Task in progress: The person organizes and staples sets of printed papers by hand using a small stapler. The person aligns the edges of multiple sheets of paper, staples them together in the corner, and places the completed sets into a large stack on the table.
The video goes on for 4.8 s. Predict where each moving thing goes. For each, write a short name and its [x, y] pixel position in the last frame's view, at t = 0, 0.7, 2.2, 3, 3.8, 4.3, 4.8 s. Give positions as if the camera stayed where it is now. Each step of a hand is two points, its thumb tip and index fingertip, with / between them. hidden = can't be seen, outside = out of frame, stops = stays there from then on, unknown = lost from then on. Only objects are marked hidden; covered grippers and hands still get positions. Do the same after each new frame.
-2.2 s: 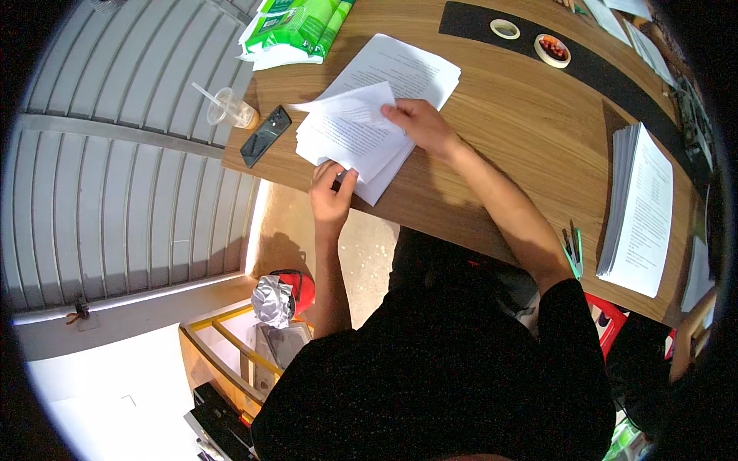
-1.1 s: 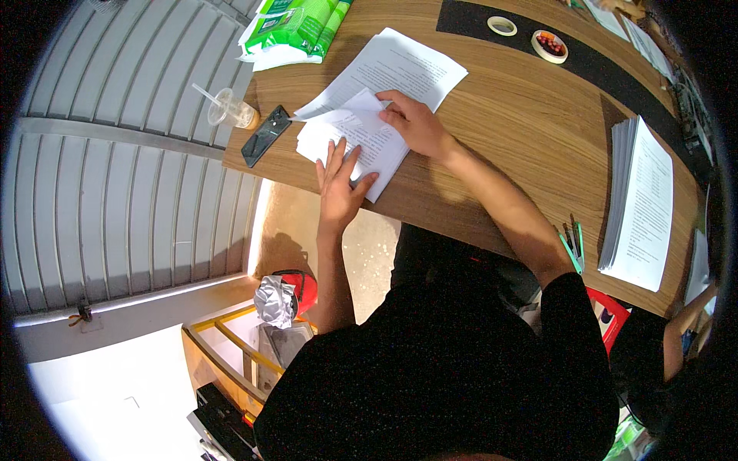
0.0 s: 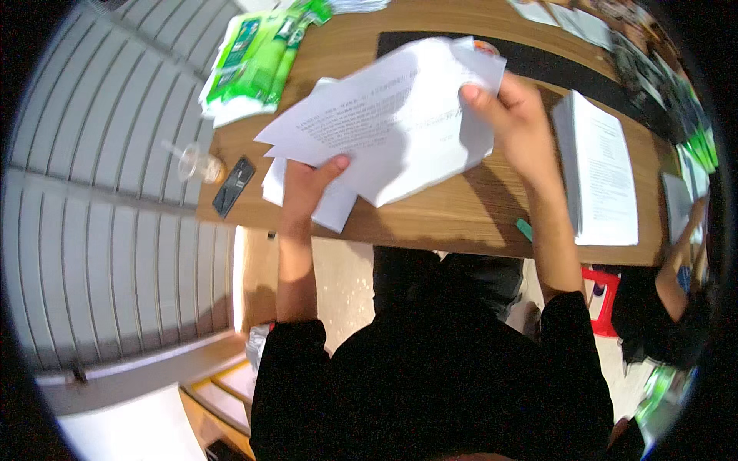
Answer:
set of printed paper sheets: [386, 119] [468, 117] [461, 139] [456, 133] [471, 128] [493, 144] [482, 128]
left hand: [347, 161]/[330, 131] [413, 150]/[408, 137] [426, 171]/[414, 156] [432, 180]/[422, 162] [440, 170]/[430, 151] [435, 168]/[430, 146] [432, 143]/[421, 122]
right hand: [463, 94]/[452, 78] [532, 123]/[543, 91] [577, 132]/[572, 118] [528, 131]/[526, 112] [522, 142]/[524, 122] [522, 149]/[526, 132] [511, 160]/[512, 145]

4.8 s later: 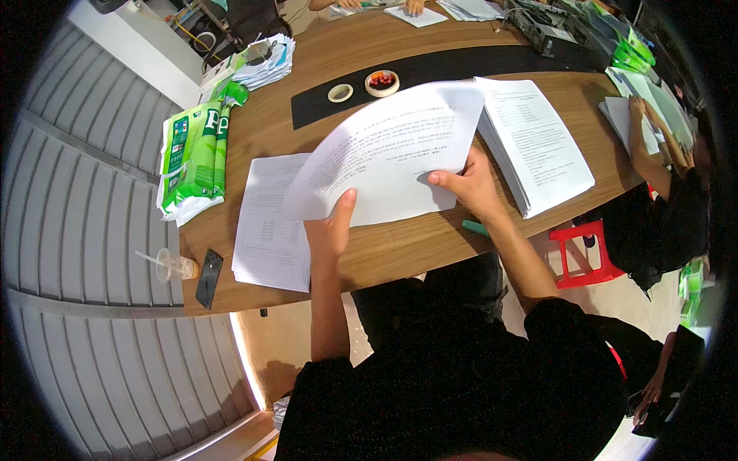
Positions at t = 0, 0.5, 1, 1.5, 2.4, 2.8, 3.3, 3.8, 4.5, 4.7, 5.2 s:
set of printed paper sheets: [390, 156] [395, 201] [382, 159] [389, 164] [397, 170] [387, 176] [395, 219] [399, 224] [405, 223] stops
small mint green stapler: [475, 227] [475, 227] [475, 227] [475, 227] [475, 227] [475, 227] [475, 227] [475, 227] [489, 266] [484, 267] [483, 272]
left hand: [349, 189]/[336, 173] [346, 202]/[344, 193] [350, 200]/[338, 184] [361, 209]/[349, 189] [369, 214]/[358, 198] [357, 208]/[346, 195] [433, 299]/[444, 296] [442, 277]/[448, 280] [457, 265]/[462, 269] [459, 266]/[463, 269] [467, 267]/[475, 265]
right hand: [426, 173]/[425, 158] [425, 178]/[425, 169] [423, 184]/[426, 173] [427, 186]/[430, 175] [458, 158]/[450, 151] [478, 115]/[469, 109] [461, 272]/[450, 257] [479, 259]/[479, 233] [490, 275]/[490, 273] [486, 273]/[487, 265] [487, 273]/[482, 267]

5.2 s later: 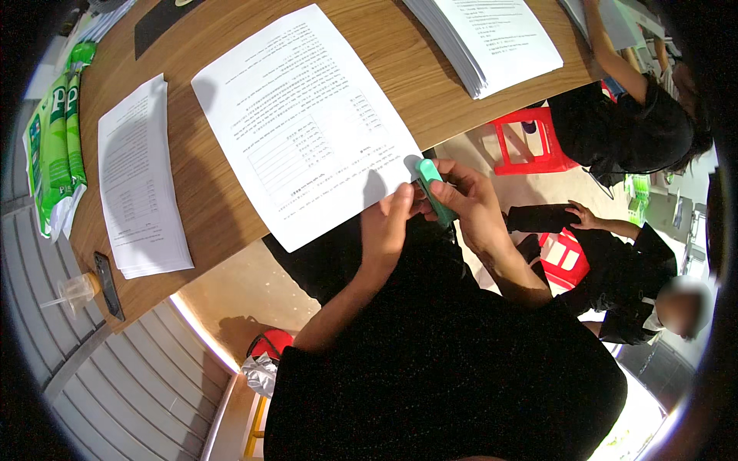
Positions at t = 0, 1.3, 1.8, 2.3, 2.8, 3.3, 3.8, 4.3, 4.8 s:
set of printed paper sheets: [304, 127] [335, 67] outside outside outside stops
small mint green stapler: [434, 189] [427, 93] stops
left hand: [401, 176]/[412, 169] [264, 291]/[258, 175] outside outside [230, 206]/[211, 180] [162, 266]/[148, 260] [167, 236]/[160, 238] [170, 235]/[150, 232] [170, 235]/[153, 230]
right hand: [432, 182]/[422, 171] outside [525, 75]/[522, 45] [505, 92]/[496, 62] [343, 143]/[300, 119] [179, 235]/[153, 213] [140, 185]/[157, 179] [143, 186]/[142, 181] [145, 197]/[147, 183]

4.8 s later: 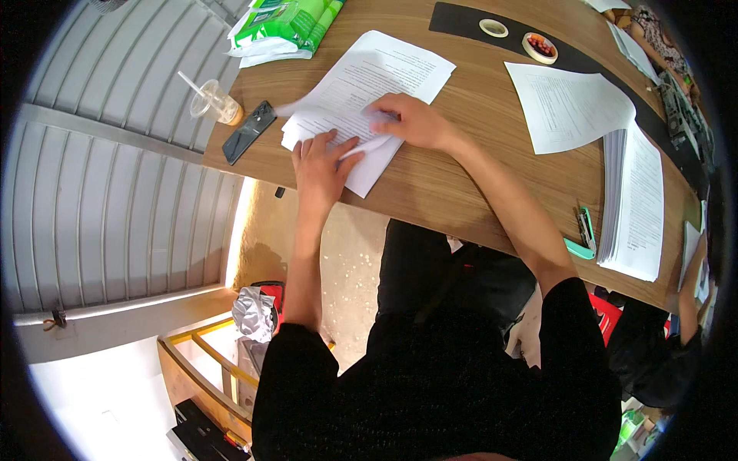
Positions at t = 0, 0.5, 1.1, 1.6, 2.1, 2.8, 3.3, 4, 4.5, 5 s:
set of printed paper sheets: [369, 98] [369, 89] [367, 93] [365, 95] [371, 85] [372, 86] [359, 56] [513, 70] [532, 113] [529, 103]
left hand: [358, 157]/[348, 141] [366, 163]/[352, 140] [317, 139]/[337, 144] [344, 144]/[344, 150] [342, 135]/[344, 146] [354, 138]/[347, 125] [309, 123]/[287, 106] [482, 105]/[472, 84] [471, 126]/[469, 107] [482, 139]/[474, 110]
right hand: [378, 119]/[382, 112] [391, 93]/[388, 99] [384, 97]/[388, 113] [399, 82]/[388, 92] [401, 83]/[400, 80] [384, 106]/[379, 91] [406, 70]/[405, 58] [590, 148]/[595, 120] [575, 165]/[576, 147] [582, 159]/[586, 139]

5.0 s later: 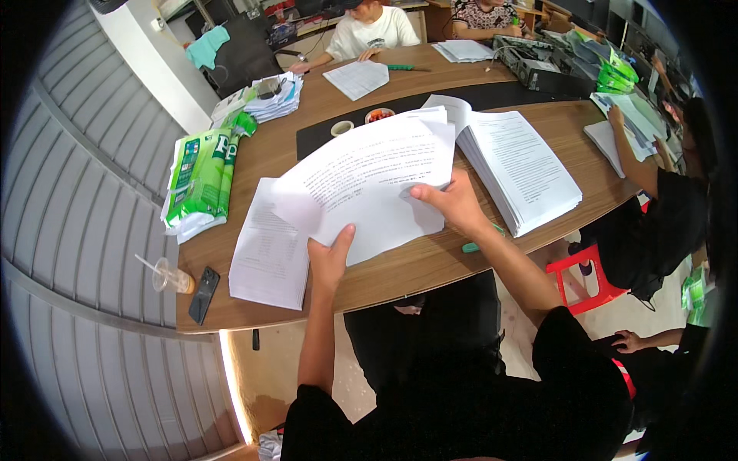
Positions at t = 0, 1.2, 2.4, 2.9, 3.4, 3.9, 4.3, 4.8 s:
set of printed paper sheets: [367, 179] [391, 189] [369, 216] [380, 217] [373, 217] [374, 216] [378, 124] [385, 256]
left hand: [346, 227]/[333, 211] [359, 236]/[350, 225] [317, 249]/[296, 230] [323, 259]/[313, 249] [330, 256]/[322, 249] [339, 265]/[326, 253] [329, 239]/[335, 236] [422, 303]/[439, 304]
right hand: [410, 188]/[409, 171] [421, 223]/[420, 214] [462, 197]/[457, 178] [444, 207]/[442, 197] [454, 208]/[453, 201] [455, 210]/[455, 203] [472, 113]/[469, 105] [443, 306]/[440, 289]

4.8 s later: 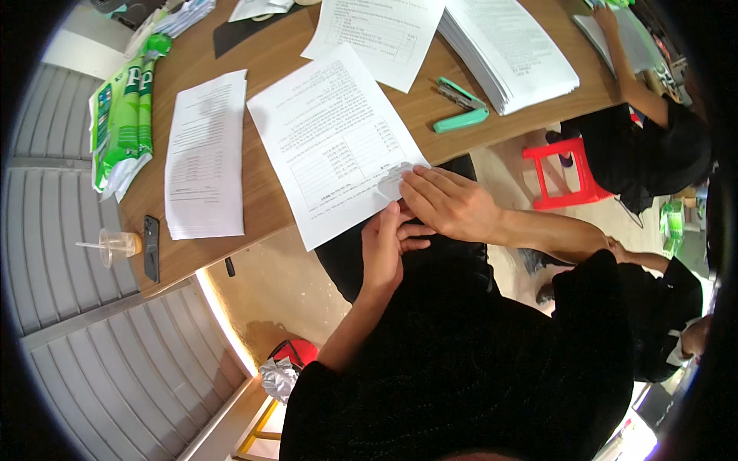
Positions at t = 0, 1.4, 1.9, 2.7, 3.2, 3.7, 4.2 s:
set of printed paper sheets: [334, 144] [336, 146] [338, 147] [335, 148] [346, 143] [325, 146] [317, 151]
small mint green stapler: [461, 108] [452, 189] [447, 187] [436, 194] [453, 195] [453, 117] [453, 117]
left hand: [391, 200]/[413, 198] [394, 189]/[410, 199] [402, 192]/[415, 199] [402, 192]/[416, 200] [401, 193]/[415, 201] [361, 216]/[371, 206] [343, 219]/[334, 202]
right hand: [420, 202]/[413, 181] [445, 207]/[440, 179] [440, 200]/[451, 173] [441, 183]/[429, 180] [461, 189]/[452, 180] [432, 65]/[405, 38] [360, 69]/[328, 41]

